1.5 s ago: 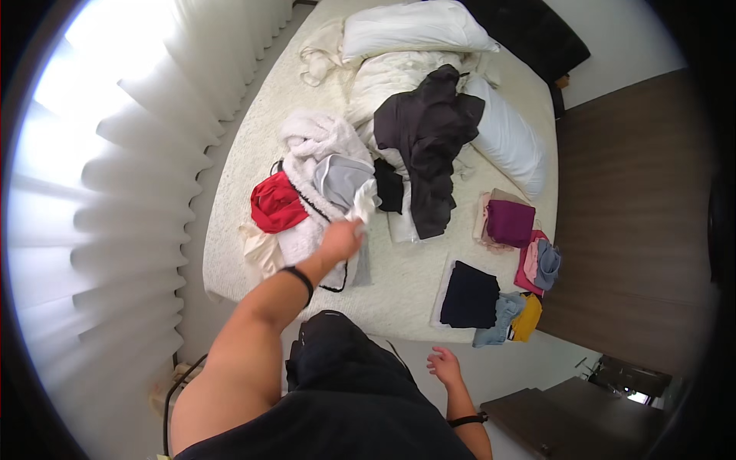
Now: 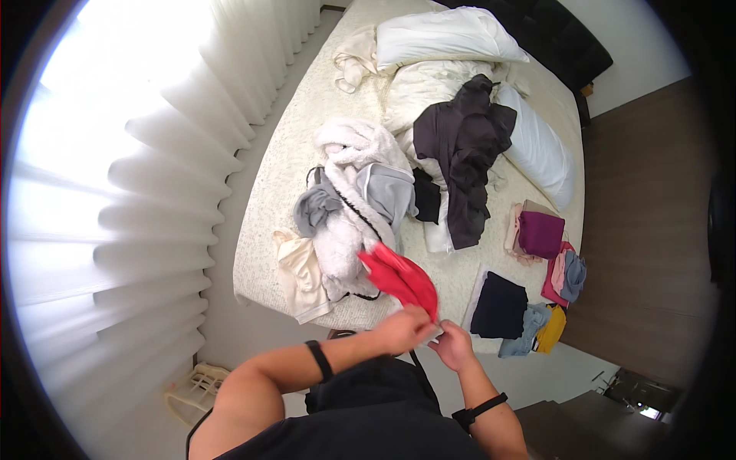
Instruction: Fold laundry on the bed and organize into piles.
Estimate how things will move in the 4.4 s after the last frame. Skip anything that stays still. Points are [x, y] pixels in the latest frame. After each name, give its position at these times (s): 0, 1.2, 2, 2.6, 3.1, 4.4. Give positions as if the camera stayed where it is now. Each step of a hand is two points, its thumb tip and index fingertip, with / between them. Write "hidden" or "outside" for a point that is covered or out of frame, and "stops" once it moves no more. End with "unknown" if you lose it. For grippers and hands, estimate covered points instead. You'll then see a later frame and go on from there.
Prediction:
red and white clothing: [403, 282] [557, 323] [552, 327] stops
gray tank top: [315, 207] [315, 207] [315, 207] [315, 207] [318, 199] [486, 335]
left hand: [430, 332]/[425, 327] [423, 352]/[414, 346] [371, 353]/[363, 348] [310, 292]/[307, 292] [328, 214]/[319, 195] [475, 285]/[483, 285]
right hand: [440, 325]/[438, 325] [549, 347]/[550, 345] [479, 345]/[478, 341] [440, 367]/[439, 360] [441, 391]/[442, 384] [512, 336]/[500, 322]

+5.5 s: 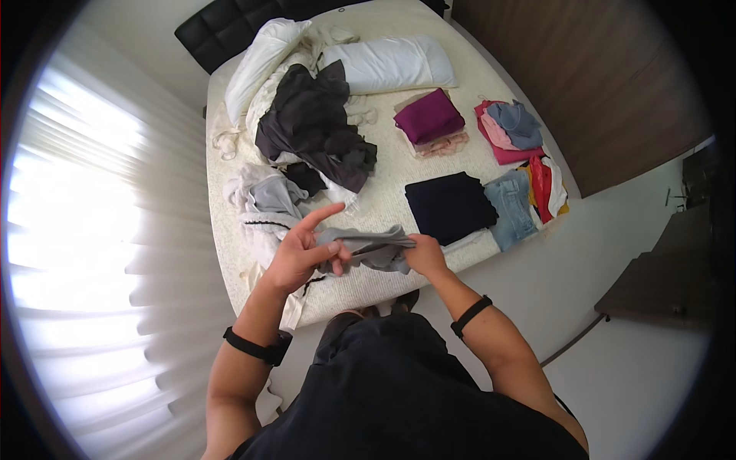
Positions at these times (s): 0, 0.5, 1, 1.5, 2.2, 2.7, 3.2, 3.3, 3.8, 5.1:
gray tank top: [374, 248] [362, 248] [358, 217] [364, 193] [386, 258] [436, 238] [518, 221] [531, 222] [574, 179] [552, 186]
left hand: [337, 247]/[339, 206] [296, 194]/[329, 199] [282, 196]/[302, 197] [236, 99]/[249, 87] [336, 258]/[344, 244] [400, 189]/[406, 191] [532, 220]/[525, 222] [505, 202]/[502, 203] [423, 246]/[411, 242] [333, 281]/[328, 279]
right hand: [402, 249]/[403, 240] [386, 242]/[400, 222] [437, 227]/[433, 214] [504, 112]/[483, 96] [426, 300]/[423, 278] [493, 237]/[485, 228] [531, 220]/[519, 220] [553, 216]/[551, 215] [599, 183]/[592, 179] [467, 252]/[467, 249]

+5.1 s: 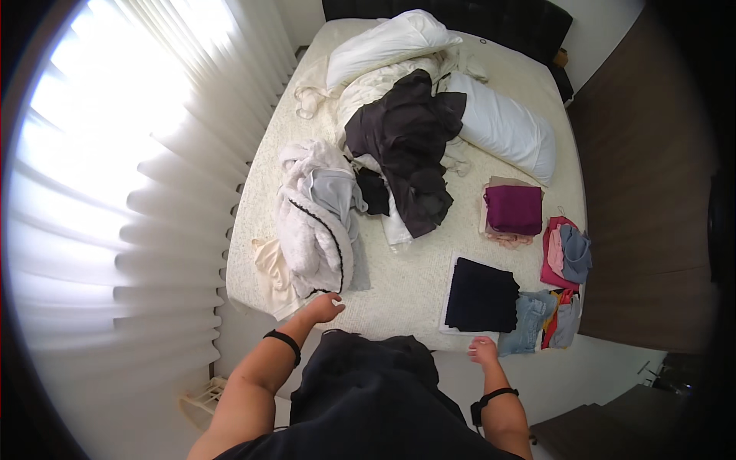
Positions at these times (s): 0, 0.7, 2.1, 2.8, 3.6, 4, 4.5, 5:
black top with cream lining: [373, 191] [373, 191] [333, 276] [427, 325] [470, 374] [433, 360] [472, 342] [475, 391]
left hand: [344, 308]/[339, 300] [346, 192]/[350, 167] [295, 252]/[308, 254] [409, 305]/[420, 292] [472, 440]/[480, 433] [449, 357]/[459, 350] [493, 384]/[507, 357] [447, 447]/[497, 449]
right hand: [472, 342]/[473, 339] [414, 374]/[419, 370] [376, 262]/[367, 256] [455, 324]/[439, 321] [461, 352]/[451, 348] [407, 357]/[401, 351] [493, 343]/[488, 331] [484, 386]/[475, 374]

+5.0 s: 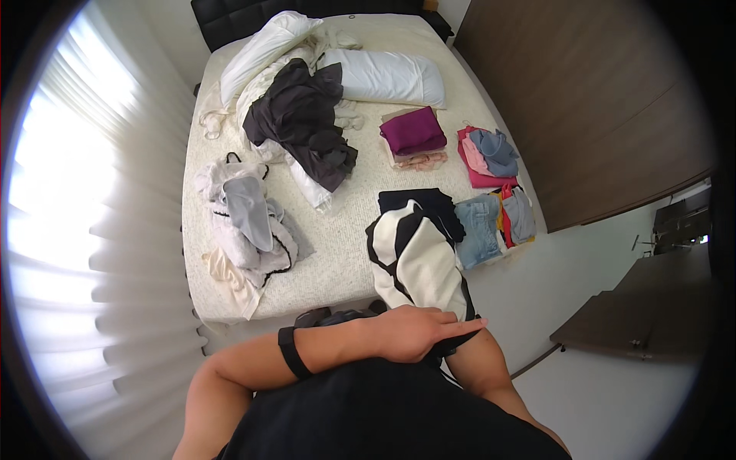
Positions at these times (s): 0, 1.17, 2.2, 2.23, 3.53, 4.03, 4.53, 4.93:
black top with cream lining: [420, 270] [429, 280] [358, 242] [365, 230] [375, 236] [405, 222] [415, 260] [377, 266]
left hand: [428, 343]/[482, 321] [444, 359]/[450, 349] [350, 211]/[365, 232] [355, 209]/[370, 231] [290, 194]/[280, 183] [398, 232]/[398, 211] [415, 199]/[403, 221] [358, 202]/[342, 222]
right hand: [422, 257]/[406, 250] [408, 277]/[407, 264] [390, 247]/[394, 209] [383, 242]/[389, 205] [457, 186]/[457, 189] [405, 189]/[414, 201] [450, 268]/[447, 265] [435, 265]/[430, 270]

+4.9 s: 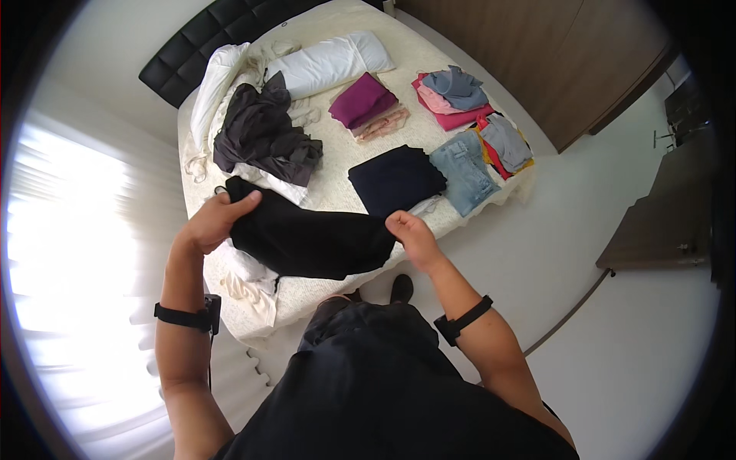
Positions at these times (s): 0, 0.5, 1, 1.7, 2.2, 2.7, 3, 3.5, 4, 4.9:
black top with cream lining: [311, 239] [396, 247] [355, 230] [337, 242] [325, 213] [336, 238] [364, 254] [352, 186] [328, 184] [330, 214]
left hand: [257, 188]/[262, 209] [364, 231]/[384, 234] [313, 208]/[347, 210] [260, 224]/[275, 222] [217, 210]/[229, 209] [333, 270]/[341, 254] [314, 279]/[310, 273] [252, 209]/[237, 208] [218, 156]/[275, 166] [226, 195]/[233, 174]
right hand: [386, 221]/[383, 228] [399, 190]/[391, 198] [394, 247]/[388, 236] [355, 225]/[340, 214] [421, 177]/[422, 156] [331, 229]/[344, 227] [370, 185]/[376, 187] [400, 163]/[396, 165] [391, 181]/[354, 174] [351, 231]/[353, 210]

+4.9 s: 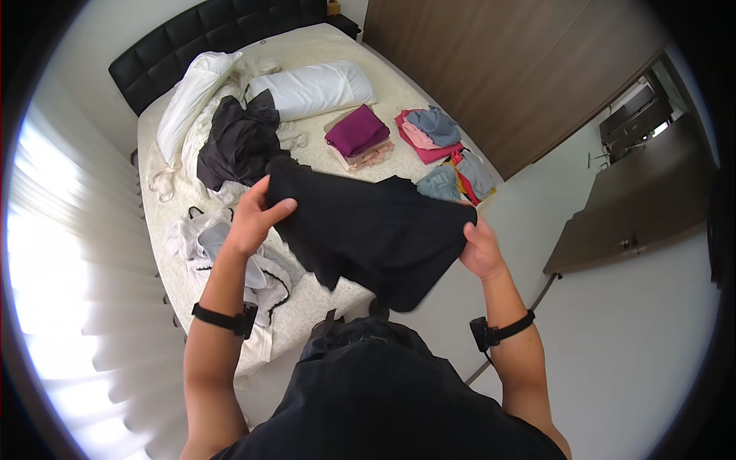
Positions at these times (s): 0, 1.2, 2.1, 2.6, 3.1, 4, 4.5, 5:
black top with cream lining: [370, 233] [506, 192] [479, 171] stops
large charcoal garment: [239, 140] [239, 140] [239, 140] [239, 140] [239, 140] [250, 144] [280, 139] [297, 231]
left hand: [295, 205]/[297, 183] [328, 268]/[323, 260] [350, 277]/[341, 275] [288, 316]/[285, 315] [268, 250]/[271, 250] [205, 169]/[202, 172] [254, 213]/[257, 214] [303, 322]/[304, 314]
right hand: [446, 240]/[439, 224] [513, 174]/[512, 179] [442, 238]/[436, 234] [415, 253]/[415, 252] [416, 280]/[417, 277] [399, 276]/[401, 276] [341, 247]/[349, 208] [331, 298]/[320, 279]

